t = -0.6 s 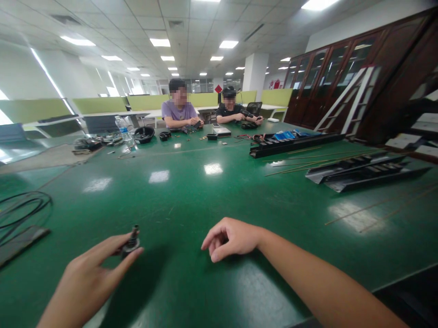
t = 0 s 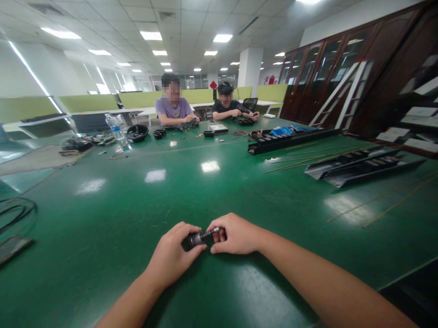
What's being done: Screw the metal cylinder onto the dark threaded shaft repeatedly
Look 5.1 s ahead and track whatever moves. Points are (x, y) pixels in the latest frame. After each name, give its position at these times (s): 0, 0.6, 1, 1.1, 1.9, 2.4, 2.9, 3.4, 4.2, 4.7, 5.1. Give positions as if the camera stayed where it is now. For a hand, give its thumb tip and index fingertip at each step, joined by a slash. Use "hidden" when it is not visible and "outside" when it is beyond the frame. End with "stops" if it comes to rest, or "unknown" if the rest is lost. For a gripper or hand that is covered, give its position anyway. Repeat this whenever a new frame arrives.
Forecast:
left hand: (200, 245)/(201, 235) (202, 247)/(203, 236) (204, 253)/(206, 239) (205, 252)/(207, 239) (207, 254)/(208, 241) (206, 253)/(208, 239) (206, 251)/(207, 239) (204, 251)/(206, 237) (204, 250)/(205, 236) stops

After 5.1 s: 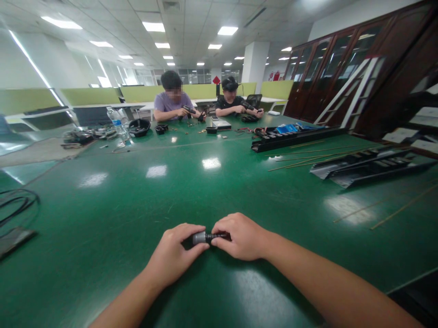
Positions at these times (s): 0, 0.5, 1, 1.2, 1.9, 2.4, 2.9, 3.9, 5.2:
metal cylinder with dark threaded shaft: (205, 238) (204, 237) (204, 237) (204, 236) (203, 235) (203, 237) (203, 237) (201, 233) (199, 230)
left hand: (206, 245)/(207, 232) (206, 244)/(206, 231) (205, 244)/(205, 231) (205, 244)/(205, 231) (204, 243)/(205, 230) (203, 244)/(205, 230) (204, 245)/(204, 231) (201, 240)/(202, 226) (197, 236)/(198, 223)
right hand: (214, 243)/(214, 241) (215, 244)/(215, 239) (216, 244)/(216, 238) (216, 244)/(216, 239) (213, 244)/(216, 238) (214, 244)/(215, 240) (215, 246)/(215, 240) (216, 239)/(217, 236) (220, 235)/(219, 232)

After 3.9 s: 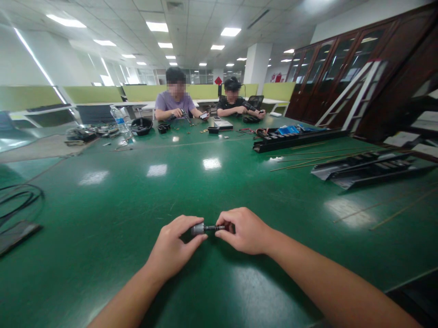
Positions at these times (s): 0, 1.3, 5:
right hand: (219, 235)/(219, 232) (222, 232)/(221, 228) (227, 262)/(240, 256)

